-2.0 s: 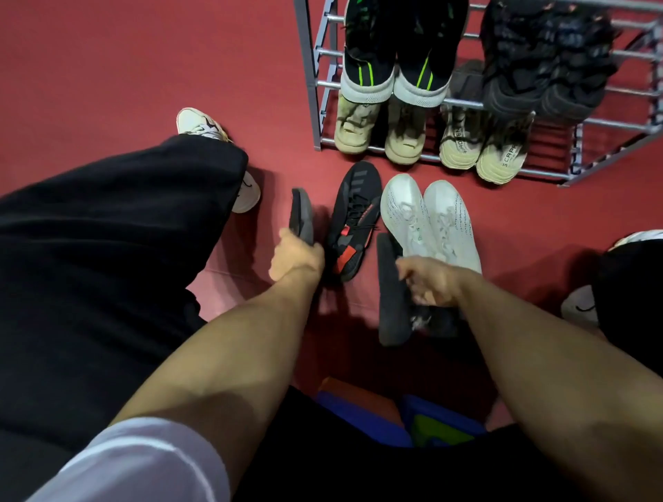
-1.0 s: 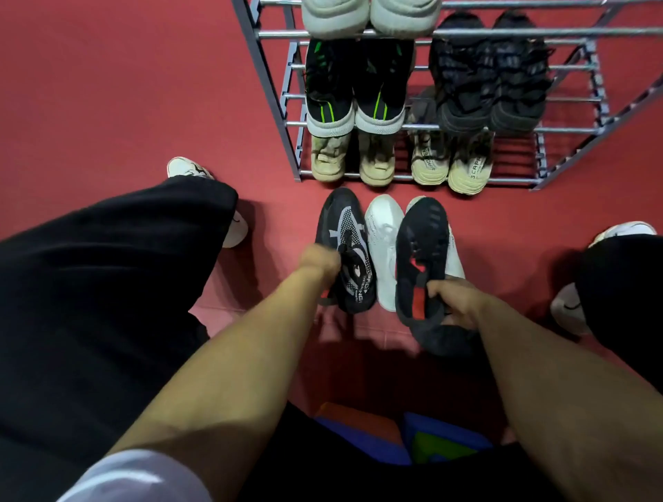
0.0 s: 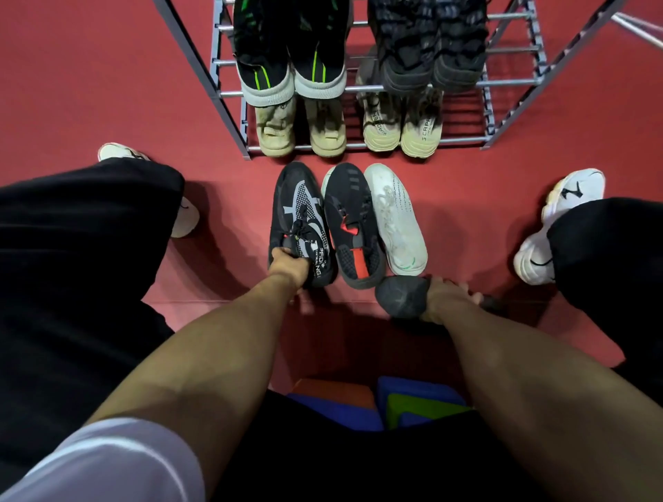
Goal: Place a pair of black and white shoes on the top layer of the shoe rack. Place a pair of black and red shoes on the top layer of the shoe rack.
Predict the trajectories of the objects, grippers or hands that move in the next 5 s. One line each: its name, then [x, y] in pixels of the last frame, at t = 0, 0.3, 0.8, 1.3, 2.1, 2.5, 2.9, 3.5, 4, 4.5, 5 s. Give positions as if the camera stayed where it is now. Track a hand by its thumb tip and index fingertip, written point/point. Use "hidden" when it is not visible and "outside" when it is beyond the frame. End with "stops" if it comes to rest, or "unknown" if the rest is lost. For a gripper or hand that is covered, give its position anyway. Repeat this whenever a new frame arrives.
black and white patterned sneaker: [305, 223] [304, 223] [303, 213] [306, 221] [304, 214] [295, 186] [396, 104] outside outside outside outside
black and white patterned sneaker: [416, 298] [424, 307] [391, 223] [392, 223] [356, 216] [361, 190] [482, 123] outside outside outside outside
left hand: [308, 257]/[292, 254] [309, 257]/[292, 254] [332, 238]/[322, 244] [346, 260]/[341, 269] [311, 233]/[311, 238] [282, 213]/[292, 214] [355, 155]/[375, 158] outside outside outside [326, 202]/[332, 197]
right hand: [417, 316]/[434, 286] [421, 322]/[427, 318] [398, 219]/[395, 212] [405, 237]/[393, 255] [367, 237]/[377, 231] [377, 207]/[374, 209] [503, 176]/[503, 151] outside outside outside [404, 207]/[408, 206]

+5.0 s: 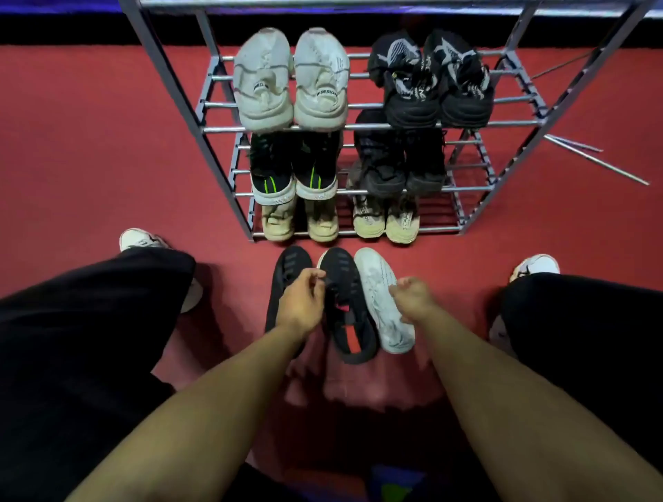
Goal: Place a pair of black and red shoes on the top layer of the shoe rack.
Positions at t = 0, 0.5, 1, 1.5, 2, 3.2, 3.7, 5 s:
black and red sneaker: [346, 304] [340, 300] [301, 289] [257, 313] [255, 310] [206, 245] outside outside
black and red sneaker: [287, 282] [291, 297] [282, 307] [300, 306] [299, 305] [310, 227] [321, 8] outside
left hand: [320, 284]/[325, 279] [290, 329]/[261, 328] [282, 321]/[293, 338] [255, 358]/[254, 354] [248, 336]/[254, 344] [182, 291]/[168, 297] [102, 4]/[113, 18] [256, 11]/[258, 6]
right hand: [389, 288]/[393, 287] [351, 333]/[358, 332] [317, 313]/[315, 310] [328, 337]/[338, 341] [328, 331]/[332, 337] [328, 258]/[319, 236] [361, 34]/outside [363, 30]/outside

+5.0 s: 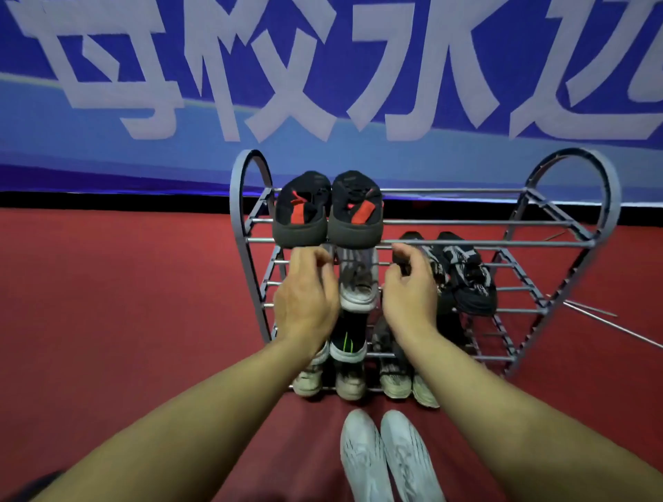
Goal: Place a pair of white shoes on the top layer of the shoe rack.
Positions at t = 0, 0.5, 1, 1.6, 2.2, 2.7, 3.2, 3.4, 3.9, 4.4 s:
white sneaker with green heel mark: [365, 457] [367, 482] [366, 482] [357, 449] [366, 404] [443, 256] [440, 189] [441, 200] [450, 200] [448, 196]
white sneaker with green heel mark: [411, 457] [411, 481] [410, 487] [404, 461] [437, 419] [531, 280] [514, 188] [499, 202] [498, 204] [507, 205]
left hand: [326, 264]/[327, 260] [361, 471]/[354, 472] outside/[358, 492] [358, 455]/[359, 462] [363, 440]/[365, 435] [443, 306]/[430, 261] [438, 201]/[439, 191] [438, 212]/[433, 203] [447, 205]/[438, 223] [380, 170]/[391, 166]
right hand: [394, 267]/[390, 247] [440, 501]/[434, 476] outside [409, 457]/[414, 474] [459, 437]/[452, 443] [578, 333]/[573, 316] [546, 201]/[540, 198] [529, 211]/[523, 209] [530, 212]/[520, 221] [472, 142]/[459, 148]

